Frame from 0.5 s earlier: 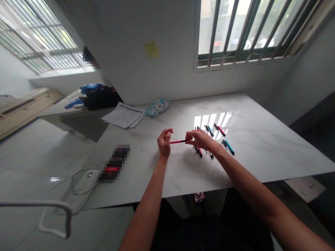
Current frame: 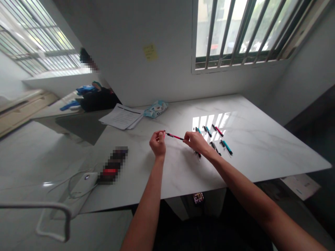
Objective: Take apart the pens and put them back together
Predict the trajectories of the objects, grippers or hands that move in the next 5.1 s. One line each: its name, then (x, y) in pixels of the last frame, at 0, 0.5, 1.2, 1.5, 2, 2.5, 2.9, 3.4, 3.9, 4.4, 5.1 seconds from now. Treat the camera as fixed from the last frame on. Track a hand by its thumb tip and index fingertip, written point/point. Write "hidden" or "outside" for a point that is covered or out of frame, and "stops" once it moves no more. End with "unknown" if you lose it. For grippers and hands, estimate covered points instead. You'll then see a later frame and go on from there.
pink and black pen: (176, 137) (171, 138) (165, 138) stops
black pen grip section: hidden (196, 131) (196, 131) (196, 131) hidden hidden hidden hidden (196, 130) (175, 140) (177, 138)
left hand: (160, 133)/(164, 132) (162, 139)/(161, 134) (162, 138)/(162, 136) (163, 137)/(163, 135) (167, 137)/(169, 133) (167, 137)/(169, 133) (168, 137)/(170, 134) (168, 137)/(171, 134) (169, 137)/(172, 135) (182, 139)/(177, 135) (181, 139)/(179, 137)
right hand: (184, 141)/(185, 141) (174, 142)/(174, 137) (164, 143)/(166, 140) (176, 138)/(171, 133) (202, 132)/(194, 126) (200, 133)/(197, 133) (196, 134)/(194, 134) (199, 134)/(194, 126) (199, 132)/(193, 127) (180, 143)/(174, 133) (186, 134)/(185, 131)

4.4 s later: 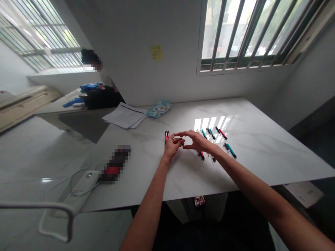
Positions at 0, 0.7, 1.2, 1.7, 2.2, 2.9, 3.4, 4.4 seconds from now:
teal pen: (204, 135) (204, 135) (204, 135) (204, 135) (204, 135) (204, 135) (204, 135) (186, 142)
black pen grip section: (178, 141) (181, 139) (183, 139) (183, 140) (184, 141) (185, 141) (176, 133) (182, 137)
left hand: (185, 140)/(180, 136) (185, 140)/(183, 138) (187, 141)/(185, 140) (187, 142)/(185, 140) (188, 142)/(186, 141) (189, 142)/(185, 140) (181, 136)/(179, 132) (185, 139)/(185, 136)
right hand: (184, 144)/(178, 134) (190, 135)/(189, 132) (188, 139)/(188, 137) (187, 141)/(187, 139) (187, 141)/(188, 143) (188, 138)/(190, 145) (202, 139)/(195, 128) (187, 149)/(180, 132)

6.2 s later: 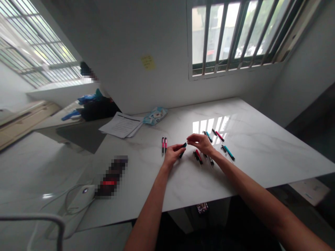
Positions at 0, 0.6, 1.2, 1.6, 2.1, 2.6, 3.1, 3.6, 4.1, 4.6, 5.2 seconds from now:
teal pen: (183, 150) (183, 150) (183, 150) (181, 149) (181, 149) (180, 147) (182, 149) (183, 149) (183, 149) (182, 149) (171, 143)
black pen grip section: hidden hidden hidden hidden hidden hidden hidden hidden hidden (184, 142) (192, 135)
thin pen refill: hidden (198, 138) (194, 135) (187, 130) (183, 134) (179, 134) (186, 137) (188, 137) (186, 140) (183, 139) (180, 139)
left hand: (187, 149)/(185, 146) (187, 149)/(185, 145) (186, 149)/(185, 145) (185, 147)/(184, 144) (184, 147)/(182, 144) (181, 145)/(180, 143) (185, 147)/(184, 145) (187, 148)/(185, 146) (186, 148)/(185, 146) (186, 148)/(185, 146) (173, 144)/(175, 141)
right hand: (187, 143)/(187, 141) (200, 139)/(201, 139) (199, 136)/(199, 134) (187, 133)/(185, 131) (182, 140)/(182, 137) (195, 136)/(193, 134) (192, 133)/(191, 131) (192, 131)/(193, 126) (188, 138)/(187, 133) (185, 142)/(184, 140) (192, 136)/(188, 132)

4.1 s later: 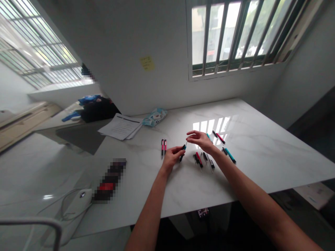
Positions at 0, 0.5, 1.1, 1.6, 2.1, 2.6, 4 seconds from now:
teal pen: (183, 152) (182, 151) (170, 145) (172, 147) (177, 148) stops
black pen grip section: hidden (184, 144) (193, 137) (190, 140) (186, 144) stops
thin pen refill: (186, 142) (183, 142) (180, 141) (182, 143) hidden hidden hidden
left hand: (186, 151)/(185, 148) (186, 151)/(185, 148) (173, 146)/(174, 144) (175, 147)/(176, 145) (179, 149)/(180, 146) stops
right hand: (188, 141)/(187, 135) (185, 144)/(184, 142) (192, 138)/(188, 134) (189, 142)/(186, 137) (184, 147)/(183, 143) (185, 146)/(184, 143) (186, 147)/(186, 146)

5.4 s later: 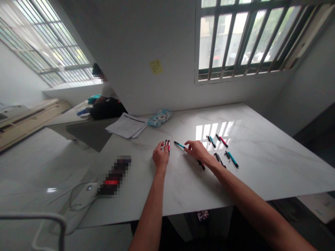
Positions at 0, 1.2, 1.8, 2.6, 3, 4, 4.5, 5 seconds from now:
teal pen: (181, 146) (171, 148) stops
black pen grip section: (208, 139) (208, 139) (207, 138) (200, 137) (183, 147) (186, 151) stops
left hand: (165, 146)/(165, 142) (167, 147)/(166, 142) (173, 148)/(176, 142) (183, 147)/(182, 143) (188, 150)/(185, 147) (191, 151)/(190, 150) stops
right hand: (186, 150)/(184, 145) (182, 149)/(178, 141) (212, 142)/(204, 133) (203, 141)/(197, 130) (193, 147)/(189, 136) (191, 149)/(191, 146) (191, 152)/(191, 149) (191, 153)/(191, 150)

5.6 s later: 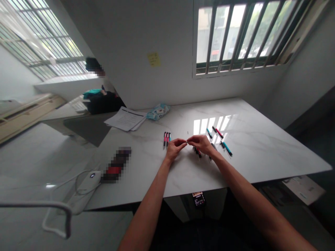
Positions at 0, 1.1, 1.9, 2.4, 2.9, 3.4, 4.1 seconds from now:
black pen grip section: (184, 142) (184, 143) (184, 143) (176, 137) (179, 136) stops
teal pen barrel: (209, 133) (209, 133) (209, 133) (209, 133) (209, 133) (207, 130) (183, 140)
left hand: (188, 144)/(186, 142) (188, 145)/(187, 143) (188, 144)/(186, 142) (181, 137)/(181, 138) (182, 138)/(184, 139) stops
right hand: (188, 143)/(187, 142) (187, 143)/(189, 144) (188, 142)/(190, 145) (206, 135)/(203, 126) (214, 138)/(204, 126) (209, 136)/(203, 124) (197, 137)/(194, 130)

